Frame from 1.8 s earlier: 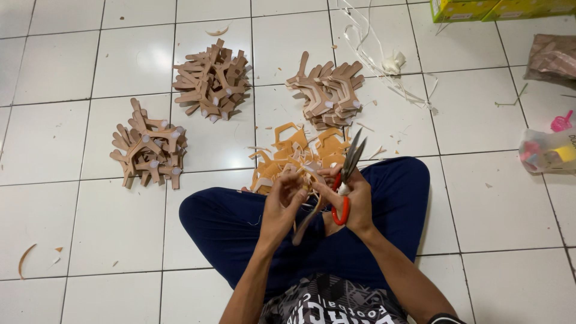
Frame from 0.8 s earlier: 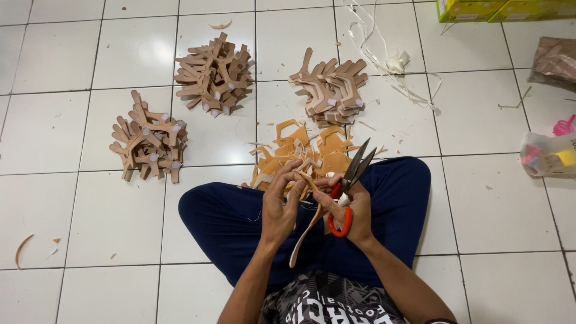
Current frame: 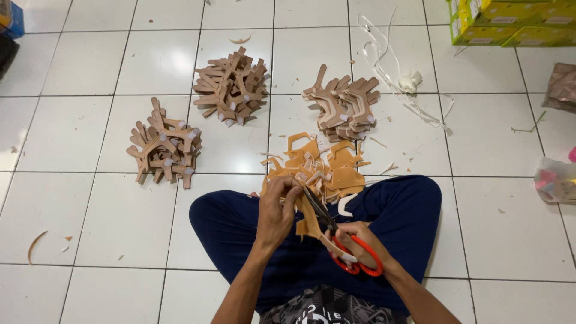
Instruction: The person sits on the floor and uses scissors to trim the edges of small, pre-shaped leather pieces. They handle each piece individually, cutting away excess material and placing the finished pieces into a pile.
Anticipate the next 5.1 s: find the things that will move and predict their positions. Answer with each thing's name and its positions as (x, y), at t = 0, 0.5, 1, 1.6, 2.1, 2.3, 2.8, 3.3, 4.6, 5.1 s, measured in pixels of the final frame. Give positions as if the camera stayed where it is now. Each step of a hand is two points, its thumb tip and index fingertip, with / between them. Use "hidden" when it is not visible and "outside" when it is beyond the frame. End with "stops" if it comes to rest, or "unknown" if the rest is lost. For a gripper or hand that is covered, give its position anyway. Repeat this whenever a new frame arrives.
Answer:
red-handled scissors: (331, 227) (342, 204) (348, 190) (352, 189) (325, 215) (329, 215) (331, 209) (334, 210) (333, 229) (331, 228)
tan branched leather piece: (308, 212) (324, 198) (327, 179) (303, 184) (270, 177) (272, 178) (293, 191) (278, 177) (302, 176) (302, 174)
left hand: (299, 188)/(300, 189) (315, 179)/(316, 182) (331, 187)/(331, 179) (312, 189)/(312, 180) (288, 174)/(283, 162) (291, 177)/(286, 165) (308, 189)/(309, 183) (285, 183)/(291, 178) (301, 202)/(299, 184) (295, 191)/(298, 179)
right hand: (340, 232)/(327, 245) (331, 213)/(333, 214) (337, 193)/(343, 178) (336, 197)/(338, 189) (330, 218)/(320, 231) (332, 219)/(324, 235) (334, 214)/(321, 222) (338, 216)/(326, 223) (333, 239)/(335, 248) (333, 240)/(338, 252)

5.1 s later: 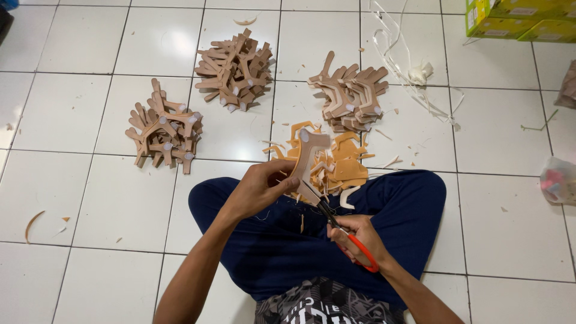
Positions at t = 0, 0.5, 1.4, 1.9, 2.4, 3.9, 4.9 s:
red-handled scissors: (331, 220) (330, 217) (333, 213) (339, 229) (336, 213) (341, 222) (341, 213)
tan branched leather piece: (304, 164) (308, 174) (316, 188) (316, 188) (333, 195) (297, 186) (309, 194)
left hand: (297, 181)/(300, 169) (305, 191)/(300, 161) (308, 179)/(309, 173) (300, 172)/(300, 163) (316, 188)/(316, 181) (305, 191)/(298, 173) (302, 184)/(304, 177)
right hand: (333, 232)/(336, 244) (335, 223)/(323, 231) (335, 221)/(328, 236) (335, 227)/(332, 241) (339, 216)/(323, 224) (342, 236)/(337, 238) (344, 222)/(343, 234)

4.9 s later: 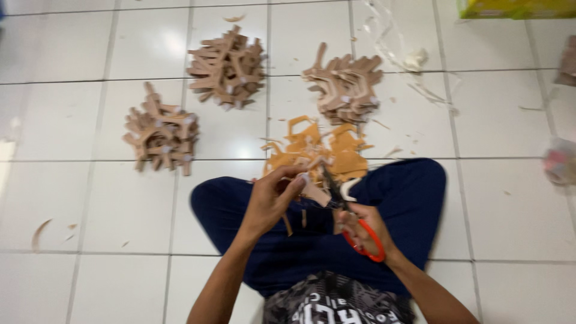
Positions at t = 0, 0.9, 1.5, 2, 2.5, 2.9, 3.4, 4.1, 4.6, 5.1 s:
red-handled scissors: (342, 205) (354, 180) (378, 143) (367, 143) (366, 139) (391, 132) (370, 131) (404, 106) (359, 133) (329, 184)
tan branched leather piece: (308, 188) (153, 141) stops
tan branched leather piece: hidden hidden hidden (341, 86) (331, 74) (338, 94) (312, 125) (259, 154) (331, 150) (293, 147)
tan branched leather piece: hidden hidden hidden hidden hidden (366, 94) (362, 125) (385, 78) (377, 80) (377, 80)
left hand: (301, 178)/(302, 171) (187, 176)/(178, 172) (301, 115)/(300, 105) (357, 108)/(369, 89) (346, 83)/(361, 77) (341, 88)/(343, 87) (327, 137)/(334, 131) (258, 156)/(254, 153) (324, 145)/(319, 143) (293, 141)/(290, 138)
right hand: (346, 214)/(345, 226) (355, 183)/(347, 196) (384, 134)/(357, 142) (371, 139)/(347, 146) (369, 130)/(347, 138) (370, 127)/(372, 125) (352, 137)/(347, 132) (407, 82)/(387, 92) (336, 142)/(342, 132) (341, 184)/(323, 196)

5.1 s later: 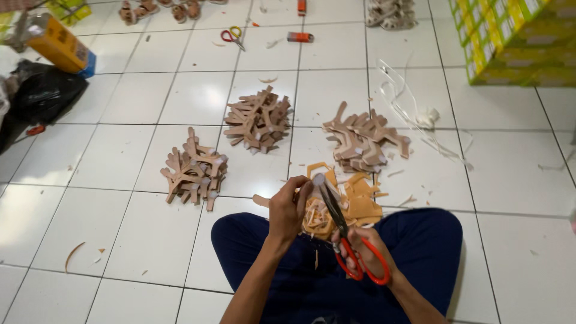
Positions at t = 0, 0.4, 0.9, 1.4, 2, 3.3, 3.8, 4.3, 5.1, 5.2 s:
red-handled scissors: (343, 229) (353, 229) (383, 199) (347, 240) (367, 232) (393, 210) (353, 244) (357, 249) (375, 218) (375, 221)
tan branched leather piece: (311, 191) (323, 203) (339, 202) (310, 200) (319, 208) (323, 177) (304, 181) (310, 187) (337, 226) (334, 224)
left hand: (310, 185)/(307, 181) (314, 198)/(313, 193) (306, 210)/(308, 200) (308, 210)/(309, 204) (317, 220)/(317, 213) (295, 189)/(297, 185) (326, 203)/(320, 187) (327, 212)/(321, 193) (328, 226)/(325, 210) (329, 221)/(332, 210)
right hand: (355, 229)/(337, 240) (365, 225)/(343, 241) (360, 207)/(364, 198) (335, 258)/(353, 232) (345, 241)/(356, 224) (369, 217)/(380, 207) (351, 253)/(345, 254) (349, 259)/(353, 262) (357, 223)/(362, 219) (357, 224)/(359, 222)

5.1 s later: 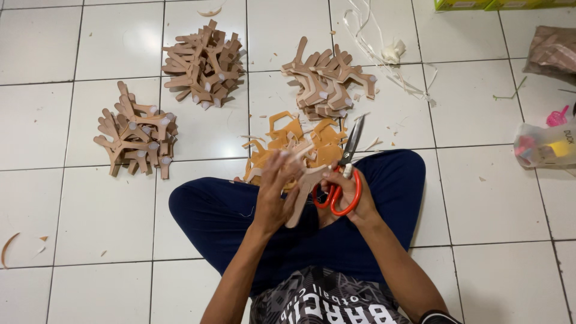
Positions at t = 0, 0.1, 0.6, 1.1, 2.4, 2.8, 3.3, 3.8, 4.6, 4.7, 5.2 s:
red-handled scissors: (345, 165) (345, 167) (341, 178) (346, 178) (353, 173) (375, 156) (366, 179) (361, 186) (322, 209) (322, 210) (337, 180)
tan branched leather piece: (308, 176) (304, 175) (311, 171) (308, 176) (320, 182) (334, 158) (331, 160) (329, 163) (314, 179) (315, 180) (309, 181)
left hand: (298, 179)/(294, 164) (299, 173)/(301, 162) (308, 179)/(302, 168) (303, 178)/(305, 179) (309, 181)/(310, 182) (311, 161)/(301, 154) (314, 161)/(310, 151) (307, 154)/(312, 155) (281, 172)/(282, 168) (282, 174)/(283, 171) (295, 194)/(299, 190)
right hand: (328, 172)/(331, 167) (327, 173)/(329, 170) (320, 182)/(328, 176) (322, 183)/(330, 175) (336, 186)/(339, 178) (352, 156)/(360, 153) (346, 165)/(358, 162) (343, 172)/(353, 170) (332, 210)/(315, 225) (334, 210)/(317, 226) (335, 190)/(323, 189)

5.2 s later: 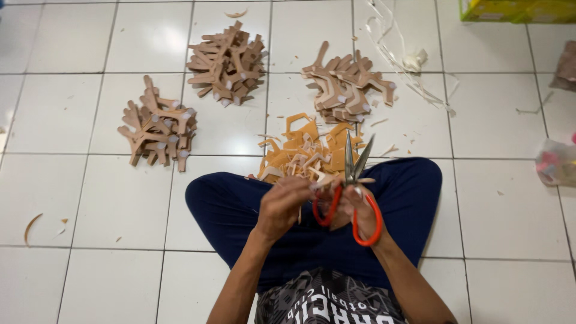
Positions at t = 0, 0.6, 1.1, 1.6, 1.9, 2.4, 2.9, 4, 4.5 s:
red-handled scissors: (350, 184) (364, 188) (331, 191) (325, 211) (327, 212) (328, 209) (329, 204) (328, 216) (331, 219)
tan branched leather piece: (322, 183) (289, 183) (286, 185) (271, 173) (274, 173) (268, 178) (290, 189) (291, 167) (302, 163)
left hand: (307, 195)/(312, 191) (281, 181)/(286, 170) (310, 188)/(308, 178) (291, 174)/(292, 167) (293, 176)/(294, 168) (286, 175)/(285, 165) (305, 185)/(306, 176) (295, 189)/(288, 167) (302, 194)/(298, 168)
right hand: (348, 193)/(335, 192) (334, 187)/(349, 178) (314, 199)/(321, 185) (326, 216)/(319, 224) (332, 217)/(324, 231) (330, 218)/(320, 224) (331, 210)/(322, 223) (332, 226)/(324, 228) (332, 232)/(337, 241)

